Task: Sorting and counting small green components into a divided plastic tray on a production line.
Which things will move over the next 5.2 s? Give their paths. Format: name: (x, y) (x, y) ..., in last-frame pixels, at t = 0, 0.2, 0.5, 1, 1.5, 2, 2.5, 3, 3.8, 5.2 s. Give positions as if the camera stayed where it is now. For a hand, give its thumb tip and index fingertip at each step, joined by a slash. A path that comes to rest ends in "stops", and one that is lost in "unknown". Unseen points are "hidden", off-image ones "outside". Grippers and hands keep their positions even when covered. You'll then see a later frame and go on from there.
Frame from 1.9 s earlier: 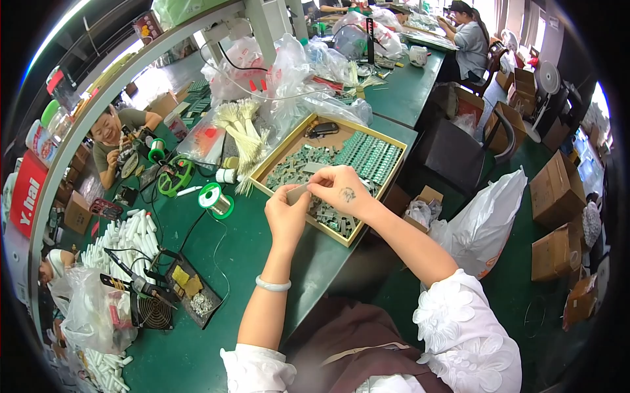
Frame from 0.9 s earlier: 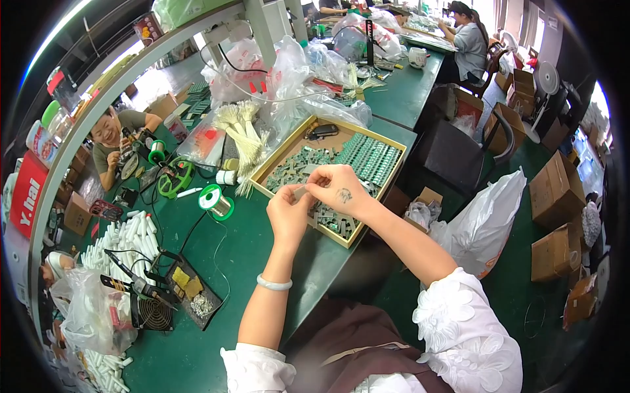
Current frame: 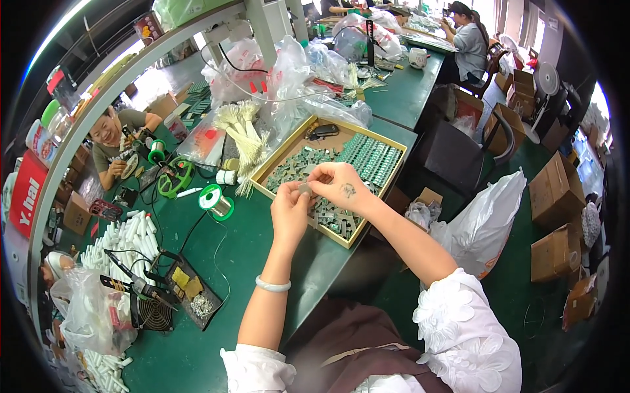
narrow circuit board strip: hidden hidden hidden hidden (315, 167) (321, 173) (302, 187) (303, 192) (301, 191) (309, 187)
left hand: (305, 190)/(304, 186) (305, 190)/(300, 187) (308, 189)/(303, 188) (296, 180)/(293, 176) (318, 219)/(311, 207) (307, 176)/(297, 166) (316, 188)/(311, 188) (311, 189)/(309, 191) (314, 192)/(306, 183) (313, 193)/(303, 180)
right hand: (311, 185)/(311, 183) (308, 185)/(309, 183) (308, 186)/(310, 180) (310, 170)/(307, 168) (325, 173)/(327, 166) (335, 168)/(329, 160) (321, 182)/(319, 176) (318, 183)/(318, 182) stops

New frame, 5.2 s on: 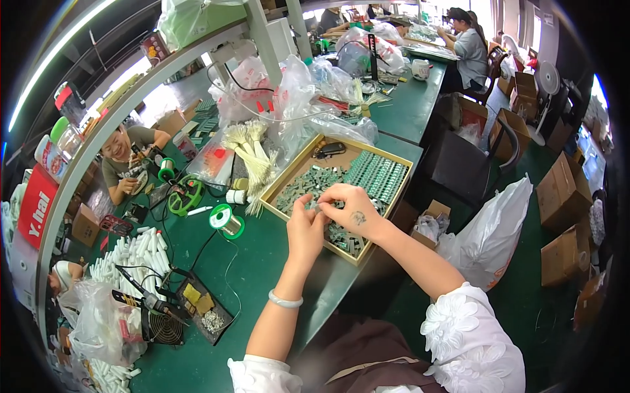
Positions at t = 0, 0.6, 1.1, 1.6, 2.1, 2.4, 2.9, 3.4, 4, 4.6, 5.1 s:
large green circuit board panel: (377, 177) (367, 171) (339, 173) (316, 226) (299, 184) (298, 184) (288, 194) (282, 212) hidden hidden hidden
half circuit board panel: hidden hidden hidden hidden (297, 227) (289, 264) (289, 265) (289, 265) (286, 207) (281, 183) (297, 194)
left hand: (321, 211)/(311, 199) (312, 207)/(306, 194) (311, 199)/(305, 183) (306, 210)/(300, 206) (291, 214)/(292, 212) (289, 243)/(281, 239) (300, 195)/(294, 190) (277, 239)/(264, 221) (286, 207)/(275, 193) (295, 189)/(292, 185) (294, 187)/(279, 173)
right hand: (324, 205)/(325, 200) (363, 182)/(371, 172) (347, 166)/(337, 163) (323, 196)/(320, 186) (303, 177)/(300, 169) (302, 176)/(299, 171) (301, 185)/(301, 178) (295, 212)/(289, 203) (294, 206)/(293, 203) (305, 177)/(301, 166) (312, 186)/(309, 184)

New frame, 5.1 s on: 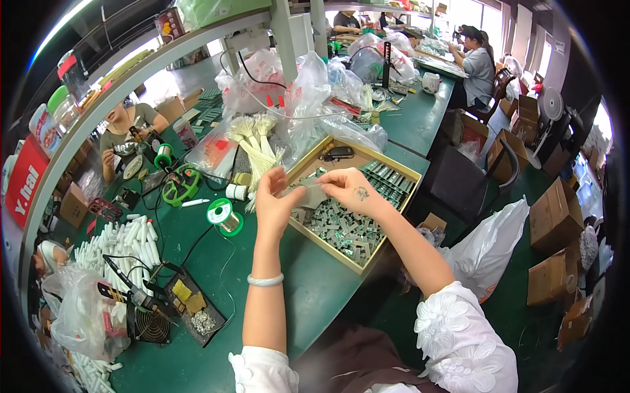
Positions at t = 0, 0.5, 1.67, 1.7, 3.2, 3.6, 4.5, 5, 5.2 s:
half circuit board panel: (308, 195) (314, 196) (326, 203) (327, 203) (323, 201) (321, 200) (340, 195) hidden hidden
left hand: (305, 187)/(290, 170) (324, 197)/(320, 195) (331, 207)/(325, 202) (331, 207)/(325, 202) (329, 207)/(326, 203) (329, 203)/(327, 198) (339, 198)/(333, 196) stops
right hand: (324, 188)/(320, 185) (331, 195)/(329, 188) (339, 202)/(338, 200) (339, 203)/(338, 200) (336, 201)/(335, 196) (335, 198)/(335, 192) (347, 196)/(347, 192) (345, 198)/(348, 198) (345, 199)/(349, 199)

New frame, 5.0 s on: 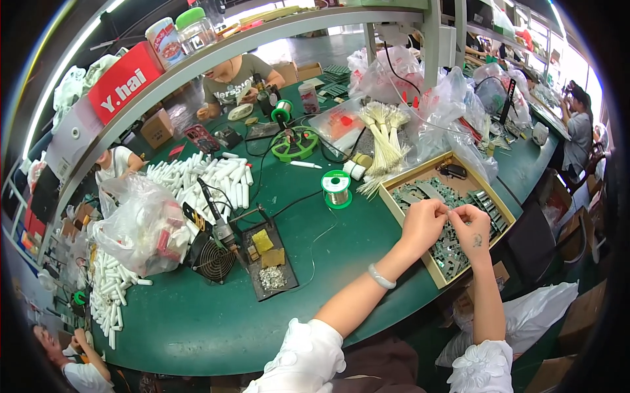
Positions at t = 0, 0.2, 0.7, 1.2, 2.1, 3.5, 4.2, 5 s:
narrow circuit board strip: (408, 197) (408, 197) (408, 197) (402, 200) (416, 199) (445, 214) (445, 204) (450, 208)
left hand: (445, 215)/(443, 210) (445, 216)/(443, 212) (417, 190)/(418, 189) (400, 187)/(398, 184) (425, 203)/(424, 191) (439, 217)/(435, 212) (448, 215)/(439, 207) (446, 215)/(442, 211)
right hand: (451, 213)/(452, 214) (451, 214)/(452, 216) (438, 199)/(444, 194) (417, 209)/(425, 204) (437, 205)/(437, 202) (445, 215)/(447, 216) (456, 209)/(453, 211) (455, 211)/(455, 216)

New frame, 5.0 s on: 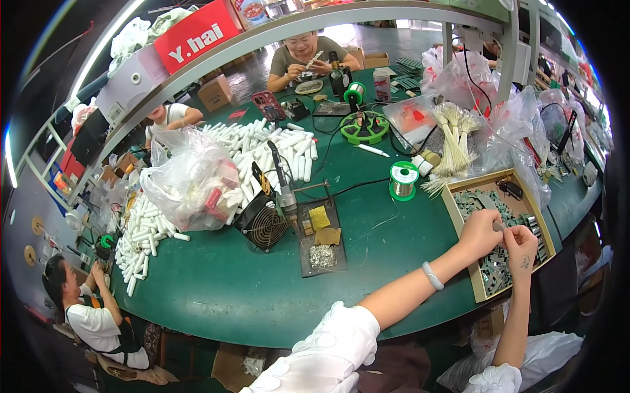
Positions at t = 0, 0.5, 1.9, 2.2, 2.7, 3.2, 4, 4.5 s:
left hand: (497, 231)/(494, 226) (498, 232)/(495, 225) (495, 231)/(495, 224) (496, 231)/(495, 221) (503, 232)/(500, 222) (492, 245)/(493, 231) (492, 226)/(491, 216) (491, 233)/(490, 226)
right hand: (506, 229)/(504, 235) (505, 232)/(504, 232) (501, 233)/(500, 232) (503, 229)/(507, 229) (402, 137)/(414, 147) (387, 67)/(392, 76) (500, 226)/(498, 224) (500, 233)/(500, 231)

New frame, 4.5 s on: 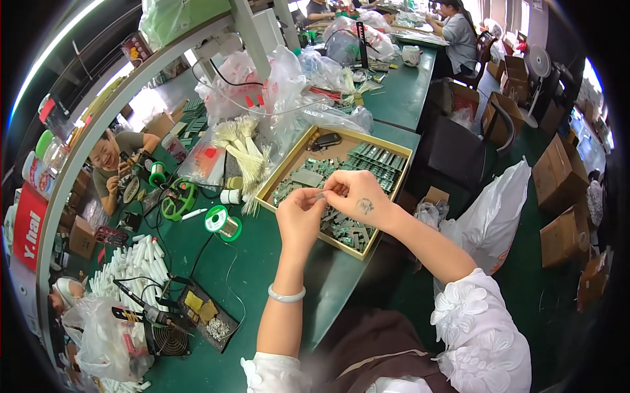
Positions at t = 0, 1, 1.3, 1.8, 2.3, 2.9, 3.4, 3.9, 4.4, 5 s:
narrow circuit board strip: (307, 178) (307, 178) (310, 175) (314, 169) (311, 177) (328, 187) (319, 194) (312, 201) stops
left hand: (324, 199)/(319, 193) (326, 200)/(323, 191) (308, 194)/(301, 179) (302, 186)/(294, 179) (303, 185)/(288, 174) (330, 193)/(327, 191) (324, 199)/(317, 193) (321, 198)/(316, 195) (320, 201)/(314, 194) (325, 201)/(321, 198)
right hand: (328, 194)/(329, 191) (336, 189)/(344, 189) (314, 181)/(330, 177) (328, 162)/(327, 158) (330, 166)/(330, 165) (340, 183)/(340, 182) (333, 192)/(332, 187) (326, 194)/(327, 191) (333, 195)/(331, 190) (328, 197)/(330, 195)

